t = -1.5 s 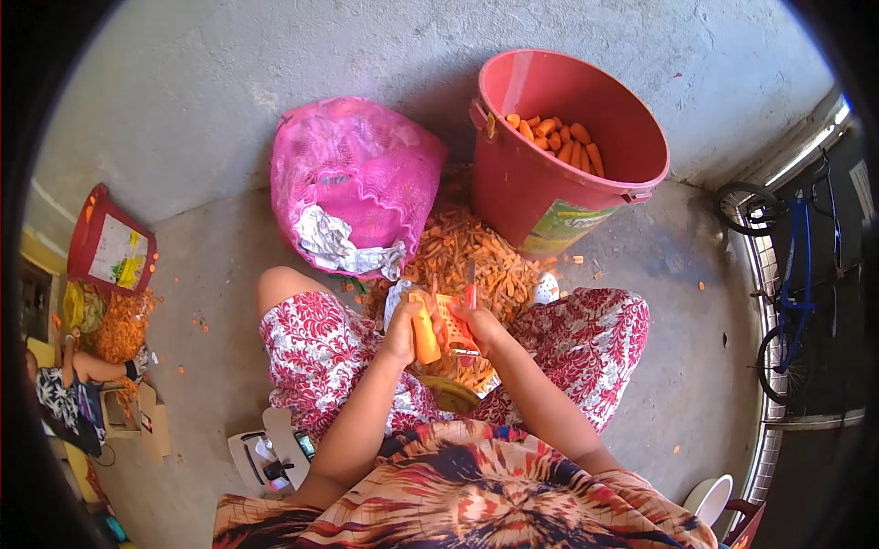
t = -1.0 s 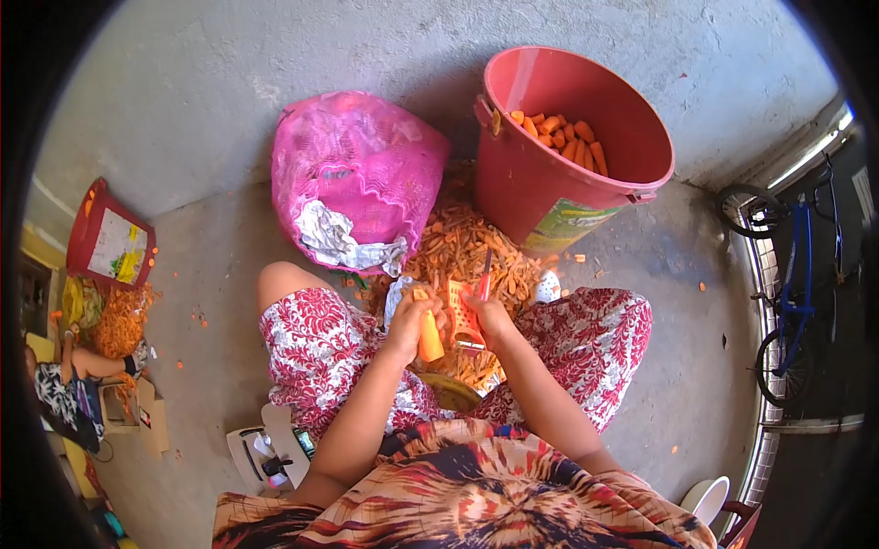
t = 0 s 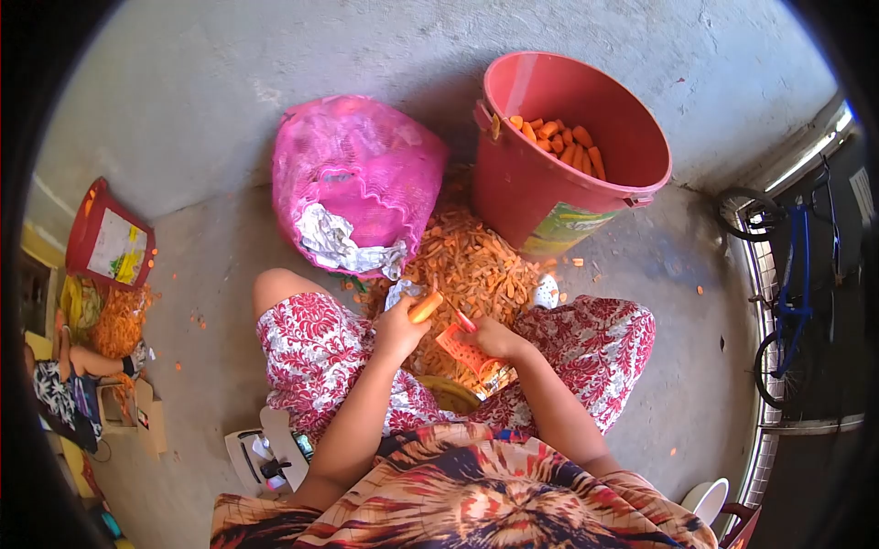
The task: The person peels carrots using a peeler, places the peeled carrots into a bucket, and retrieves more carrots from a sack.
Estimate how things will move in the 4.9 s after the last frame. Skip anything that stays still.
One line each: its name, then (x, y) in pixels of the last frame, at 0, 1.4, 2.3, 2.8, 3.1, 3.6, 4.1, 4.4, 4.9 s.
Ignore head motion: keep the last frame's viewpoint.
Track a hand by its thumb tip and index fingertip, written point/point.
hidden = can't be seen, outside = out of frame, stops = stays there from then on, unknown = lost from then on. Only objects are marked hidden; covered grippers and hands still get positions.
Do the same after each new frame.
thick peeled carrot: (423, 310) (443, 318) (429, 311) (432, 314) (432, 315) (430, 315) (428, 312) (427, 312) (432, 320)
small red-handled knife: (459, 316) (466, 291) (456, 320) (457, 320) (459, 321) (459, 322) (456, 320) (457, 326) (459, 329)
left hand: (429, 321)/(415, 307) (455, 326)/(450, 308) (442, 319)/(430, 302) (442, 325)/(435, 306) (440, 318)/(429, 304) (440, 324)/(434, 307) (434, 319)/(427, 301) (427, 319)/(426, 299) (439, 330)/(435, 317)
right hand: (458, 337)/(472, 342) (456, 315)/(447, 320) (470, 342)/(468, 334) (466, 338)/(459, 333) (467, 343)/(461, 338) (467, 343)/(464, 339) (462, 347)/(467, 350) (457, 356)/(461, 359) (467, 356)/(471, 359)

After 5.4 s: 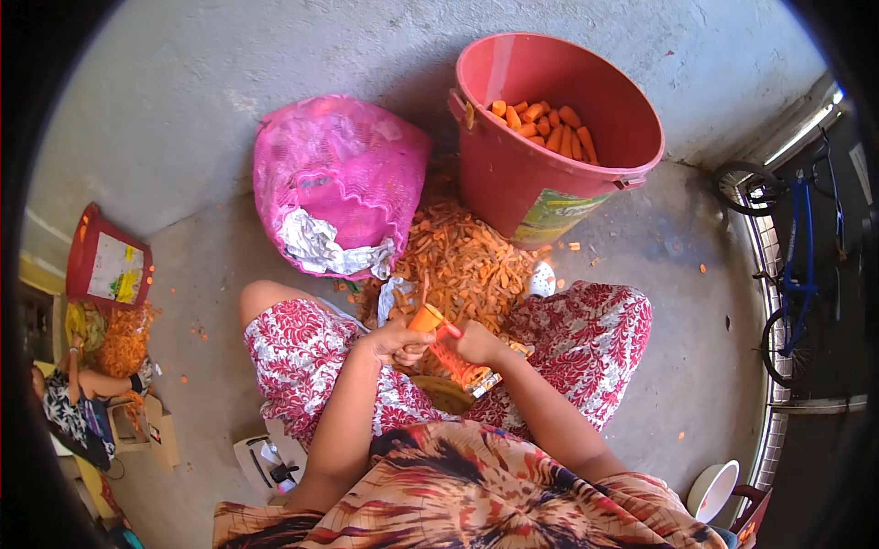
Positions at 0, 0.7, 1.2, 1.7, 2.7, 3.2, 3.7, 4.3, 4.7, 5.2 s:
thick peeled carrot: (423, 324) (419, 304) (429, 319) (428, 320) (582, 86) (521, 133) stops
orange plastic peeler-grater: (456, 360) (446, 344) (460, 330) (459, 331) (444, 358) (478, 258) (464, 267) (461, 276) (458, 276) (454, 272)
small red-handled knife: (448, 327) (439, 313) (464, 297) (456, 298) (424, 332) (459, 233) (437, 247) (431, 257) stops
left hand: (431, 339)/(428, 338) (432, 314)/(415, 293) (446, 334)/(437, 324) (429, 309)/(438, 321) (579, 97)/(555, 37) (334, 190)/(331, 193) (338, 218)/(335, 217) (343, 214)/(340, 213) stops
right hand: (447, 341)/(456, 345) (449, 329)/(458, 332) (465, 316)/(470, 318) (463, 318)/(466, 316) (442, 349)/(450, 347) (472, 246)/(474, 246) (459, 254)/(465, 253) (458, 261)/(461, 262) (456, 260)/(459, 263) (449, 258)/(452, 258)

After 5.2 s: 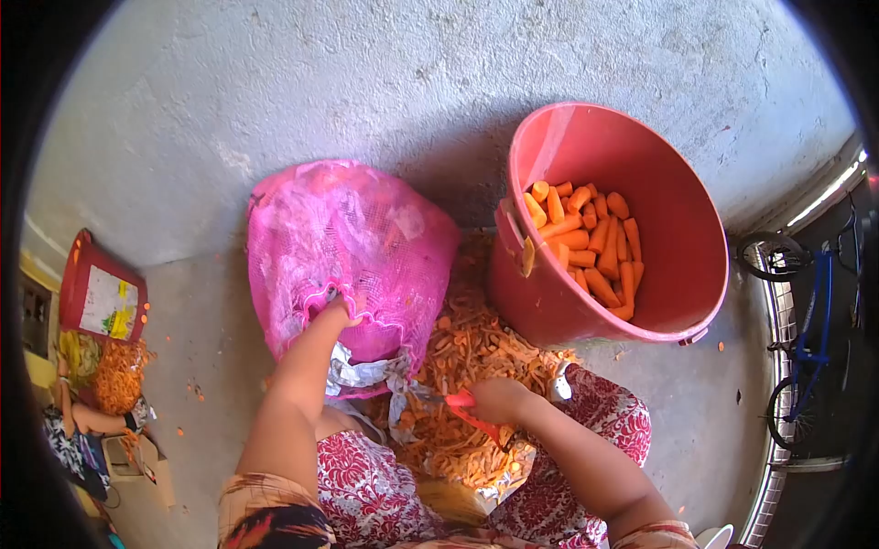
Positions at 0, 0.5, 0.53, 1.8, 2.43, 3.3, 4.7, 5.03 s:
tapered carrot: hidden hidden hidden (531, 429) (543, 437) (456, 465) (468, 502) (484, 513)
orange plastic peeler-grater: (481, 423) (481, 421) (482, 420) (583, 455) (581, 472) (568, 461) (482, 489) (582, 396)
small red-handled knife: (448, 399) (449, 395) (450, 395) (593, 405) (603, 427) (623, 430) (526, 467) (627, 386)
crumpled white paper piece: hidden hidden hidden (499, 480) (553, 520) outside stops
left hand: (355, 308)/(350, 303) (347, 299)/(340, 296) (346, 297)/(338, 293) (455, 435)/(461, 420) (479, 415)/(493, 404) (442, 449)/(470, 461) (461, 473)/(487, 471) (473, 491)/(497, 503)
right hand: (476, 410)/(479, 403) (478, 408)/(482, 401) (479, 408)/(483, 400) (581, 429)/(547, 418) (585, 451)/(563, 441) (590, 437)/(579, 435) (504, 471)/(507, 467) (595, 390)/(590, 393)

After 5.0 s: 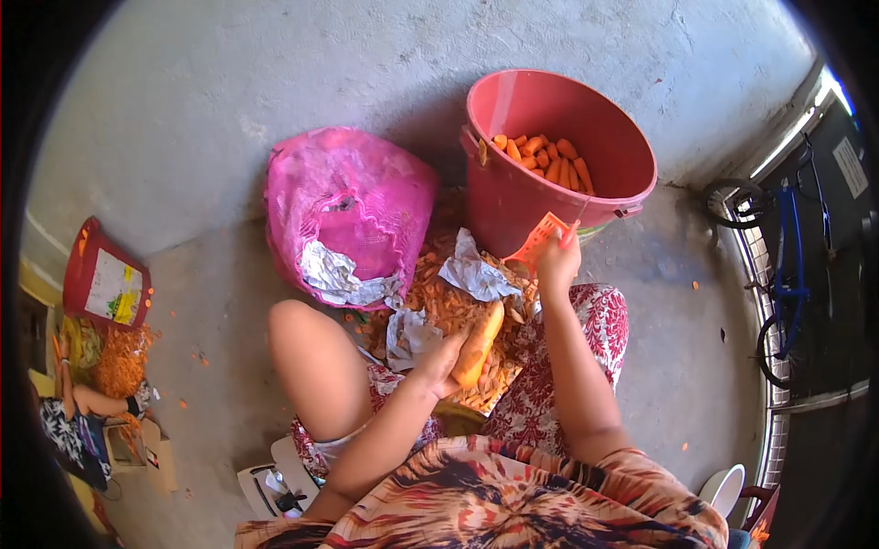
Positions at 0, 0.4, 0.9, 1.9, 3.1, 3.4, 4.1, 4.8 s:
tapered carrot: (478, 344) (459, 342) (454, 316) (461, 338) (460, 338) (470, 333) (465, 325) (472, 334)
orange plastic peeler-grater: (540, 242) (479, 295) (496, 281) (473, 298) (472, 304) (534, 245) (520, 259) (514, 264)
small red-handled knife: (573, 228) (518, 267) (540, 259) (505, 266) (503, 275) (567, 234) (559, 239) (556, 241)
left hand: (464, 317)/(488, 333) (451, 305)/(472, 310) (441, 297)/(463, 301) (454, 303)/(477, 309) (456, 304)/(477, 309) (463, 309)/(486, 331) (454, 302)/(476, 313) (461, 310)/(485, 317)
right hand: (549, 234)/(546, 240) (498, 268)/(500, 277) (516, 257)/(513, 258) (491, 268)/(493, 273) (488, 276)/(490, 282) (551, 233)/(548, 239) (538, 242)/(536, 248) (535, 241)/(532, 247)

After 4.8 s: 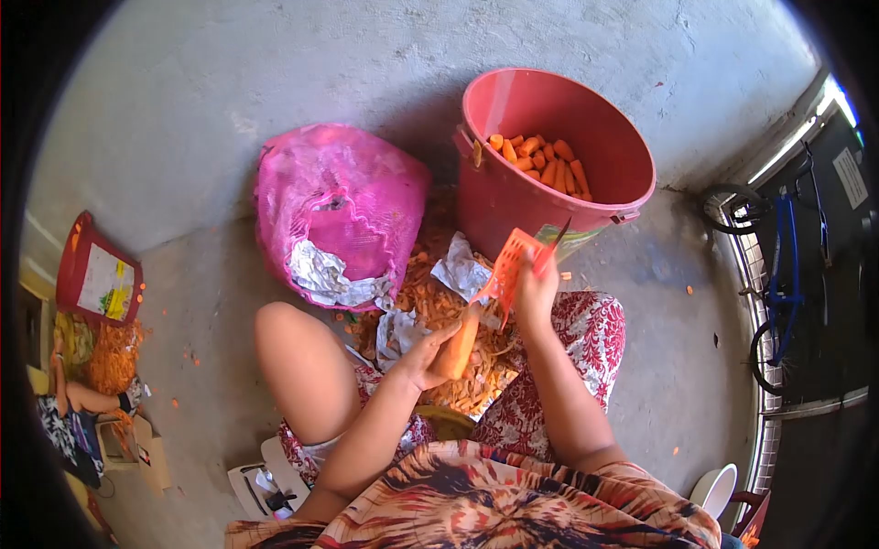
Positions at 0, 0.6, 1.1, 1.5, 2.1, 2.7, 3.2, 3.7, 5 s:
tapered carrot: (461, 342) (463, 351) (452, 351) (462, 347) (455, 352) (451, 337) (450, 335) (428, 314) (462, 331)
orange plastic peeler-grater: (507, 272) (530, 251) (462, 314) (496, 276) (463, 317) (502, 284) (484, 298) (478, 345) (514, 281)
small red-handled knife: (551, 248) (564, 242) (496, 281) (533, 256) (491, 287) (548, 261) (526, 280) (467, 311) (547, 272)
left hand: (450, 317)/(475, 325) (456, 323)/(480, 337) (448, 312)/(468, 311) (455, 325)/(475, 338) (447, 311)/(466, 312) (447, 312)/(464, 324) (442, 308)/(461, 316) (436, 324)/(426, 308) (472, 346)/(459, 330)
right hand: (529, 248)/(525, 254) (543, 243)/(543, 249) (476, 286)/(479, 293) (513, 257)/(514, 263) (474, 289)/(480, 295) (526, 263)/(524, 263) (505, 278)/(503, 280) (483, 333)/(477, 319) (534, 269)/(539, 269)

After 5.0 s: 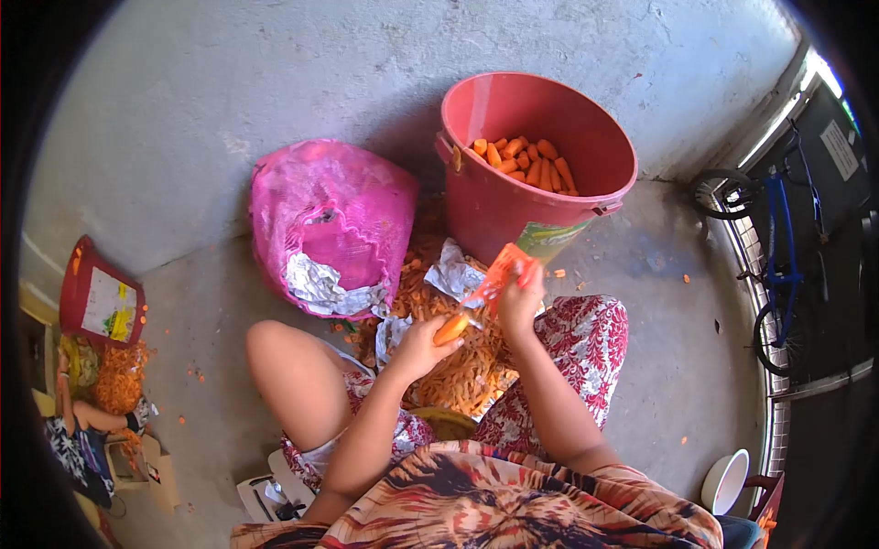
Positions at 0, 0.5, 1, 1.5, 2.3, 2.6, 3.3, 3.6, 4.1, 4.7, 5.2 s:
tapered carrot: (450, 329) (435, 330) (437, 329) (412, 310) (411, 304) (428, 310) (450, 335) (455, 336) (429, 317) stops
orange plastic peeler-grater: (499, 277) (515, 277) (509, 278) (474, 324) (456, 347) (466, 340) (481, 289) (492, 283) (470, 325) (468, 356) (466, 358)
small red-handled knife: (530, 266) (555, 261) (546, 260) (480, 287) (449, 309) (472, 295) (517, 272) (525, 270) (473, 296) (457, 325) (458, 325)
left hand: (461, 344)/(448, 329) (440, 317)/(438, 315) (429, 312)/(448, 318) (394, 298)/(407, 296) (396, 298)/(399, 296) (412, 301)/(413, 301) (445, 320)/(460, 330) (447, 320)/(464, 334) (433, 324)/(431, 315) (438, 327)/(421, 311) (445, 329)/(426, 315)
right hand: (517, 265)/(522, 264) (534, 259)/(534, 259) (527, 258)/(525, 259) (475, 304)/(477, 297) (453, 335)/(449, 326) (463, 312)/(458, 307) (497, 275)/(507, 268) (509, 269)/(519, 266) (476, 317)/(474, 297) (469, 343)/(466, 333) (466, 341)/(466, 331)

